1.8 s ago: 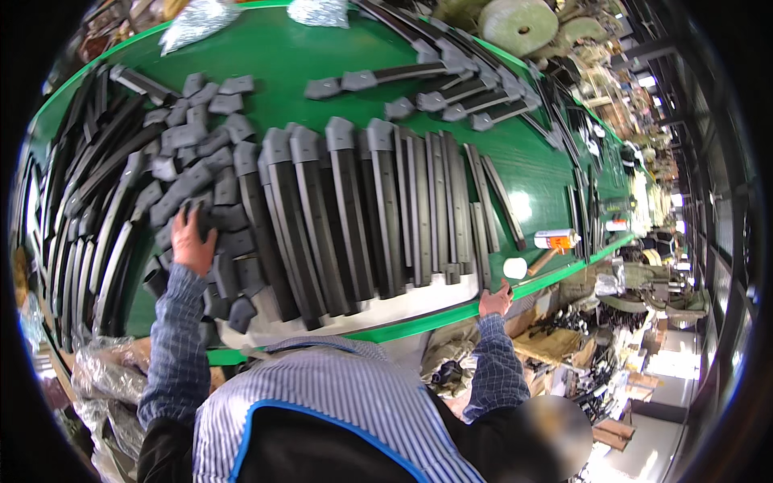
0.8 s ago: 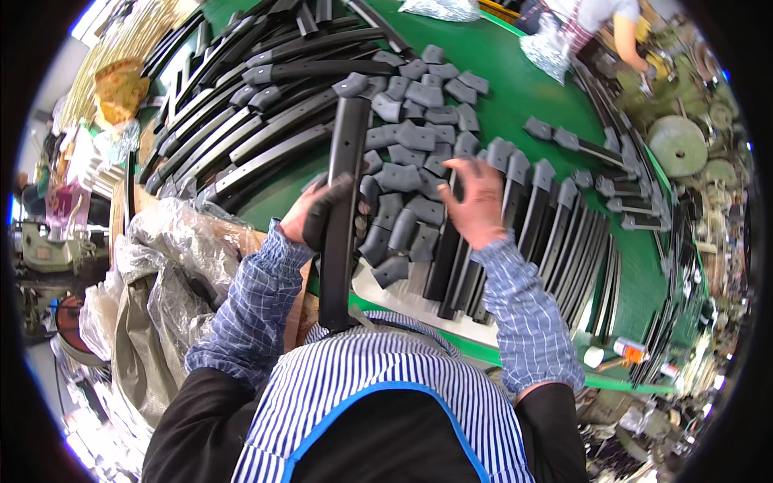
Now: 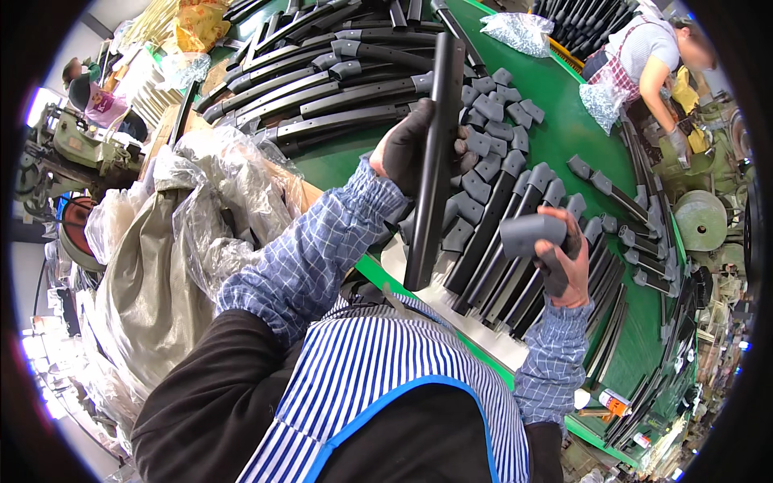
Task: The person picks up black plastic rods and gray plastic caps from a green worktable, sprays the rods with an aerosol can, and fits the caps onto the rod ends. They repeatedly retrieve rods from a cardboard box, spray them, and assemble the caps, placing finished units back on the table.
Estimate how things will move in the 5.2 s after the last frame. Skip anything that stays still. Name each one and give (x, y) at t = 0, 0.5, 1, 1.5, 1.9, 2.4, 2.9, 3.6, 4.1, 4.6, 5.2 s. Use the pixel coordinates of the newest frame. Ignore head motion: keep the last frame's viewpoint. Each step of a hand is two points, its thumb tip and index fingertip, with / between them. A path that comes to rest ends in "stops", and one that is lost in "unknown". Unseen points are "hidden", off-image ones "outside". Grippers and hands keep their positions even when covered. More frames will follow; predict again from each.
black plastic rod: (435, 163) (464, 191) (507, 255) (499, 274) (487, 270) (538, 268) hidden hidden hidden hidden hidden
gray plastic cap: (531, 234) (518, 333) (599, 157) (581, 189) (576, 192) (595, 215) (594, 230) stops
black plastic rod: hidden hidden hidden hidden hidden (582, 286) (575, 248) (410, 147) (540, 241) (558, 287) (550, 282)
gray plastic cap: hidden hidden hidden hidden hidden hidden hidden (487, 145) (618, 227) (666, 213) (646, 189)
left hand: (427, 103)/(463, 112) (437, 106)/(490, 129) (546, 226)/(552, 217) (532, 249)/(534, 237) (528, 236)/(529, 247) (563, 246)/(557, 235) (551, 251)/(556, 264) (395, 110)/(430, 109) (543, 183)/(584, 214) (584, 266)/(588, 267) (578, 231)/(593, 258)
right hand: (541, 247)/(541, 220) (557, 315)/(544, 292) (628, 148)/(631, 145) (608, 169)/(603, 160) (593, 181)/(582, 176) (561, 300)/(584, 294) (559, 286)/(572, 261) (475, 149)/(484, 138) (637, 224)/(640, 201) (687, 214)/(695, 203) (668, 184)/(674, 174)

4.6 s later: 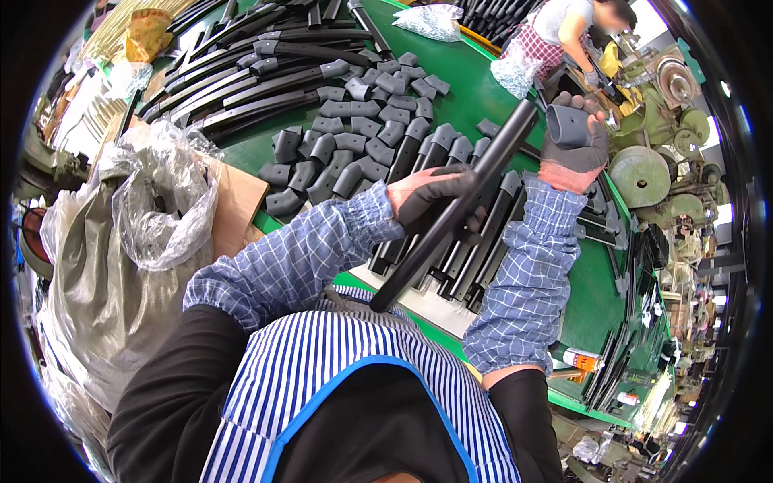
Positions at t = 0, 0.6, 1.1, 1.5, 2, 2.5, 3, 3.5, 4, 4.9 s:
black plastic rod: (457, 205) (446, 202) (436, 233) (421, 229) (470, 216) (466, 227) hidden hidden hidden hidden
gray plastic cap: (568, 126) (540, 108) (505, 144) (472, 140) (506, 145) (502, 161) hidden hidden hidden hidden
black plastic rod: hidden hidden hidden hidden hidden (508, 229) (355, 123) (328, 113) (421, 174) (437, 230)
gray plastic cap: hidden hidden hidden hidden hidden hidden hidden (401, 124) (516, 128) (489, 141)
left hand: (473, 172)/(488, 186) (461, 143)/(489, 173) (455, 195)/(464, 219) (430, 187)/(441, 218) (482, 194)/(473, 184) (483, 219)/(477, 194) (351, 115)/(369, 120) (294, 92)/(352, 99) (414, 126)/(456, 149) (431, 229)/(445, 210)
right hand: (591, 119)/(599, 110) (560, 95)/(566, 87) (517, 117)/(517, 106) (514, 126)/(498, 118) (495, 240)/(514, 228) (496, 229)/(516, 232) (423, 129)/(431, 133) (393, 124)/(404, 121) (530, 110)/(535, 104) (510, 120)/(504, 109)

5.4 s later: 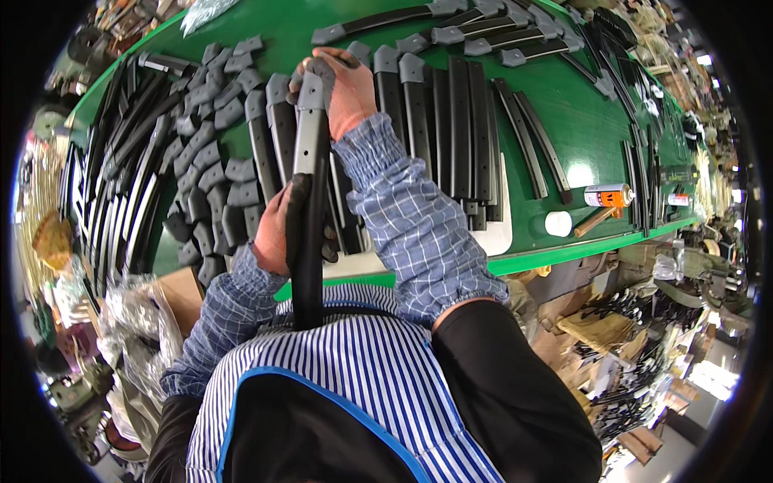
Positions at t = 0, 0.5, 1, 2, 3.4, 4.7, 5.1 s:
black plastic rod: (308, 211) (366, 136) (367, 109) stops
gray plastic cap: (314, 91) (367, 45) stops
black plastic rod: (478, 130) (479, 119) (301, 133) (124, 225) (205, 289) (223, 275) (256, 287)
gray plastic cap: hidden hidden hidden (239, 116) (257, 23) (167, 130) (234, 109)
left hand: (293, 177)/(320, 187) (364, 108)/(346, 96) (299, 123)/(335, 134) (127, 199)/(153, 154) (209, 158)/(271, 136) (249, 225)/(239, 195) (278, 216)/(267, 193)
right hand: (319, 54)/(320, 52) (473, 127)/(492, 111) (334, 156)/(306, 125) (223, 116)/(228, 103) outside (136, 97)/(139, 101) (191, 89)/(191, 82)

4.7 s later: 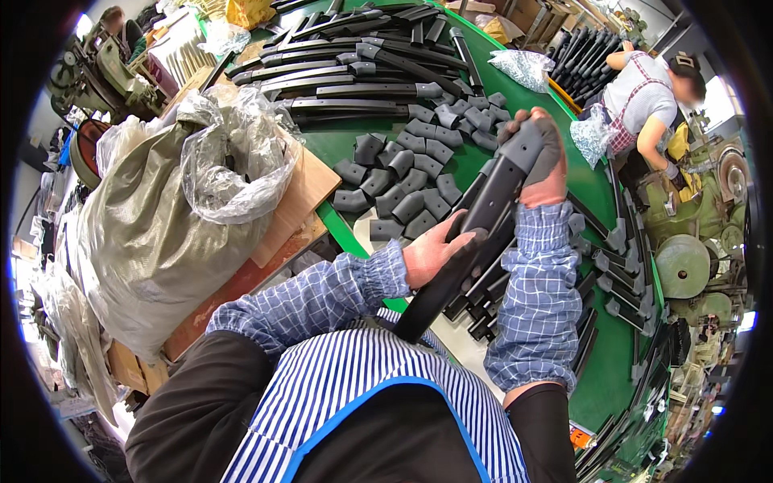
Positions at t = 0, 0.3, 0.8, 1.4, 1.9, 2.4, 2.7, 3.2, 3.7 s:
black plastic rod: (465, 245) (469, 268) (474, 281) (529, 286) hidden hidden hidden hidden hidden
gray plastic cap: (523, 147) (537, 185) (550, 214) (585, 238) hidden hidden hidden hidden hidden
black plastic rod: hidden hidden hidden (559, 308) (544, 246) (415, 156) (425, 150) (502, 240) (501, 288)
gray plastic cap: hidden hidden hidden hidden hidden hidden (529, 158) (605, 199) (587, 229)
left hand: (469, 236)/(470, 211) (483, 253)/(474, 229) (471, 282)/(494, 267) (542, 279)/(551, 250) (545, 260)/(550, 242) (399, 115)/(433, 126) (416, 107)/(453, 114) (524, 198)/(539, 220) (521, 281)/(525, 276)
right hand: (543, 116)/(534, 113) (542, 148)/(538, 139) (572, 194)/(560, 174) (546, 309)/(568, 310) (531, 282)/(556, 264) (493, 161)/(508, 155) (532, 140)/(530, 142) (633, 190)/(628, 183) (602, 212)/(601, 201)

